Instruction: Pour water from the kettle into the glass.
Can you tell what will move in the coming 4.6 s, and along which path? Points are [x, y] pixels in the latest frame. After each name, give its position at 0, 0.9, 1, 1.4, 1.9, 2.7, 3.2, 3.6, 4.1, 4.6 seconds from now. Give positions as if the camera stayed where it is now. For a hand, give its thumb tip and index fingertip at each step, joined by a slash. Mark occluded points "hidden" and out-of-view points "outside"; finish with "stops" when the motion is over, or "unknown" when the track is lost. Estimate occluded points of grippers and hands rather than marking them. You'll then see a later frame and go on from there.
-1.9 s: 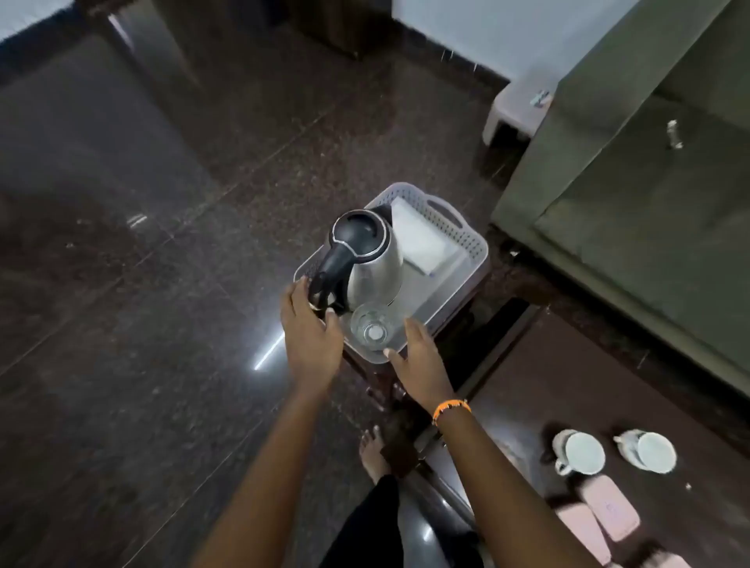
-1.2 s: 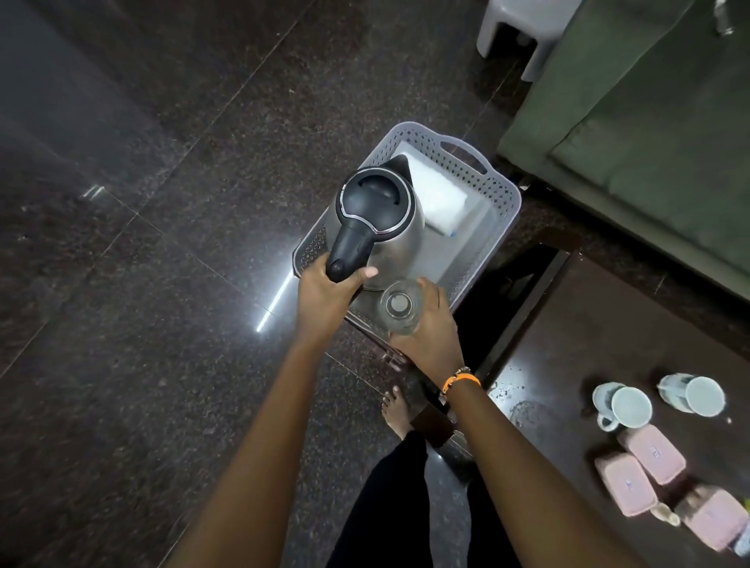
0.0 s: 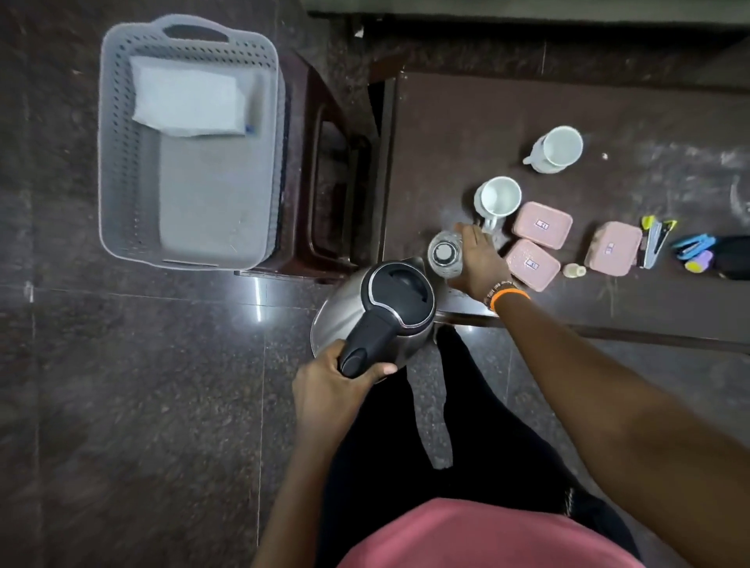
steel electric kettle with black lid: [375, 316] [448, 314] [448, 313] [446, 308] [439, 304] [436, 309] stops
left hand: [398, 362]/[355, 367] [467, 335]/[428, 356] [467, 333]/[425, 357] [463, 322]/[419, 349] [452, 312]/[416, 340] [455, 311]/[416, 339] [457, 310]/[418, 336] [456, 308]/[417, 330] [457, 307]/[419, 330] [459, 304]/[421, 325]
right hand: [447, 282]/[457, 228] [487, 294]/[476, 248] [487, 297]/[476, 249] [496, 295]/[477, 247] [496, 292]/[475, 248] [494, 292]/[474, 248] [493, 291]/[474, 248] stops

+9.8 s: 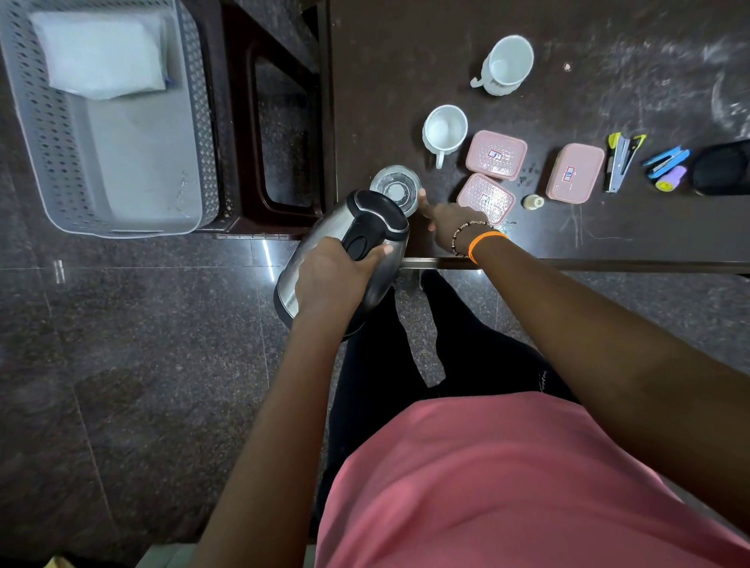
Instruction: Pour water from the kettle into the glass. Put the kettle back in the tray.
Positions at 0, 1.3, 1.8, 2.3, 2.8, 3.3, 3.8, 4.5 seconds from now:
steel electric kettle with black lid: [347, 253] [348, 253] [348, 254] [349, 254] [359, 252] [223, 212] [72, 121] [114, 126]
left hand: [390, 242]/[348, 262] [388, 240]/[349, 263] [386, 240]/[347, 262] [381, 242]/[347, 269] [352, 294]/[321, 299] [93, 341]/[97, 333] outside [27, 193]/[7, 199]
right hand: [442, 227]/[415, 189] [442, 215]/[417, 192] [443, 212]/[422, 188] [443, 216]/[422, 190] [438, 213]/[415, 187] [248, 183]/[208, 166] [184, 141]/[203, 127] [203, 149]/[207, 134]

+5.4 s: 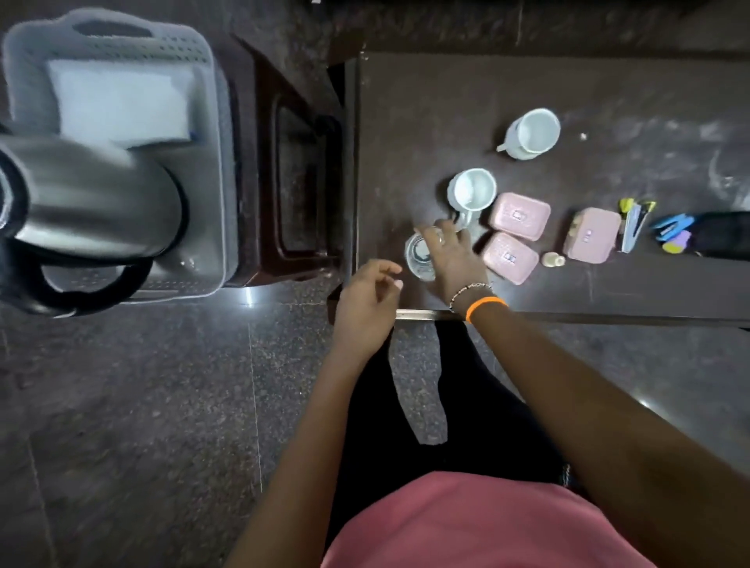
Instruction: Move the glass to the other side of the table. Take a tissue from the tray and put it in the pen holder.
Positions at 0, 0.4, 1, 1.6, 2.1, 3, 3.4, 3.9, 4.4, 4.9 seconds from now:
clear drinking glass: [423, 254] [532, 219] [614, 151] stops
zip bag of tissues with blue seal: [123, 103] [123, 103] [123, 103] [123, 103] [123, 103] [104, 68] [303, 189] [575, 247] [682, 232] [666, 225]
left hand: [396, 283]/[402, 271] [499, 232]/[511, 222] [551, 201]/[561, 189] [499, 200]/[510, 187] [253, 248]/[252, 233] [163, 209]/[168, 206] [287, 193]/[295, 221] [573, 262]/[589, 250] [613, 243]/[620, 268] [650, 238]/[636, 252]
right hand: [431, 284]/[420, 226] [523, 252]/[544, 185] [608, 176]/[639, 120] [564, 168]/[563, 147] [273, 195]/[245, 171] [183, 133]/[158, 105] [371, 264]/[350, 236] [601, 252]/[617, 225] outside [632, 244]/[643, 242]

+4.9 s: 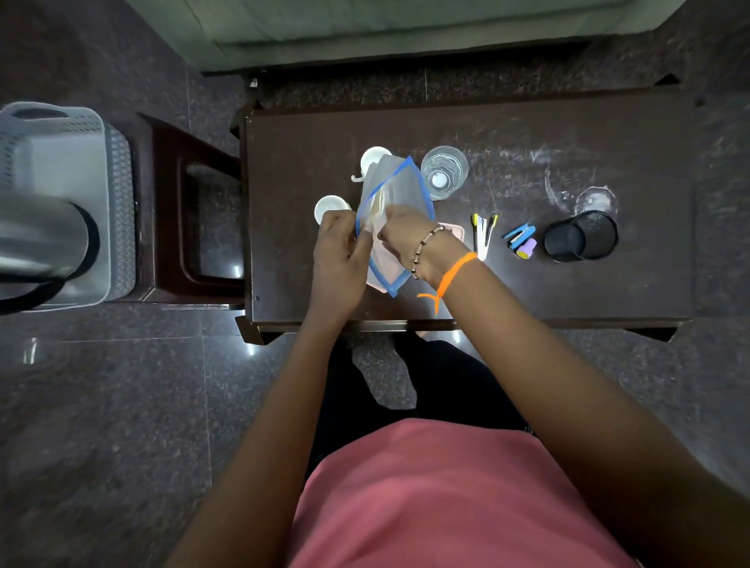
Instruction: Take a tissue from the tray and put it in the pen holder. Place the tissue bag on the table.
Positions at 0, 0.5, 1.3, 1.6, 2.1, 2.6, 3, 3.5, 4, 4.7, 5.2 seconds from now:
zip bag of tissues with blue seal: [393, 217] [411, 238] [445, 251] [433, 252] [425, 262] [409, 290] [414, 288] [445, 268] [492, 299] [496, 301] [507, 279]
folded white tissue: hidden hidden hidden [428, 255] [453, 247] [453, 250] [462, 248] [562, 250] [614, 229] [596, 230] [596, 233]
left hand: [363, 224]/[366, 238] [369, 233]/[373, 245] [403, 260]/[403, 273] [396, 264]/[393, 260] [386, 260]/[402, 228] [378, 248]/[409, 246] [447, 222]/[429, 244] [434, 253]/[457, 229] [481, 280]/[515, 255] [494, 279]/[516, 257] [526, 262]/[515, 220]
right hand: [383, 235]/[373, 230] [392, 236]/[394, 234] [426, 239]/[420, 246] [440, 250]/[445, 267] [475, 243]/[470, 210] [460, 233]/[459, 224] [471, 219]/[491, 210] [561, 254]/[577, 240] [626, 235]/[619, 223] [610, 239]/[618, 227] [528, 296]/[526, 283]

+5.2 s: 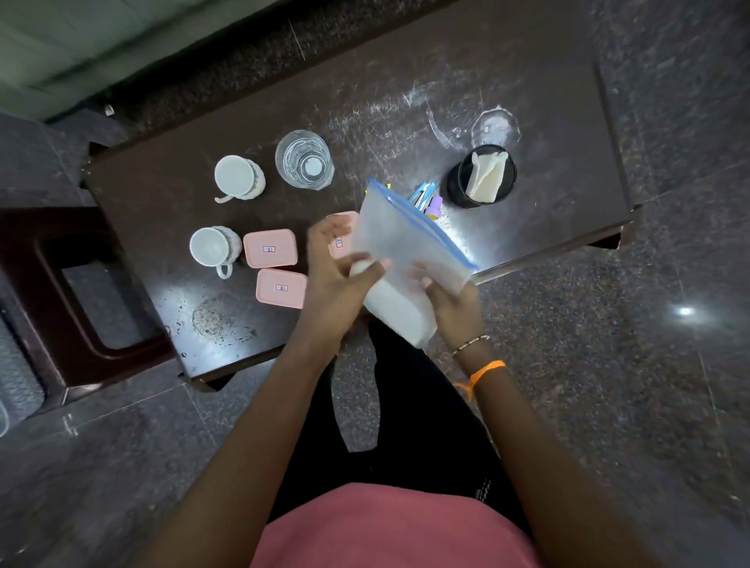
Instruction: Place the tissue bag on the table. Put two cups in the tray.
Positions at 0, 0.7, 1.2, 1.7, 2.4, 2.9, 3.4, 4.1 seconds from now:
zip bag of tissues with blue seal: [408, 260] [384, 297] [435, 277] [416, 260] stops
folded white tissue: [486, 176] [486, 176] [486, 176] [486, 176] [364, 150] [349, 135] [353, 142] [349, 143]
black mesh pen holder: [480, 178] [480, 178] [480, 178] [481, 178] [366, 149] [351, 134] [354, 141] [351, 143]
left hand: [389, 261]/[358, 218] [363, 303]/[356, 268] [370, 270]/[362, 257] [406, 258]/[417, 256] [341, 233]/[350, 227] [311, 223]/[299, 200] [312, 206]/[291, 180] [272, 301]/[278, 289]
right hand: [424, 280]/[421, 264] [418, 292]/[427, 281] [476, 282]/[491, 257] [511, 193]/[507, 190] [393, 154]/[389, 162] [381, 138]/[370, 146] [382, 144]/[376, 149] [320, 244]/[306, 243]

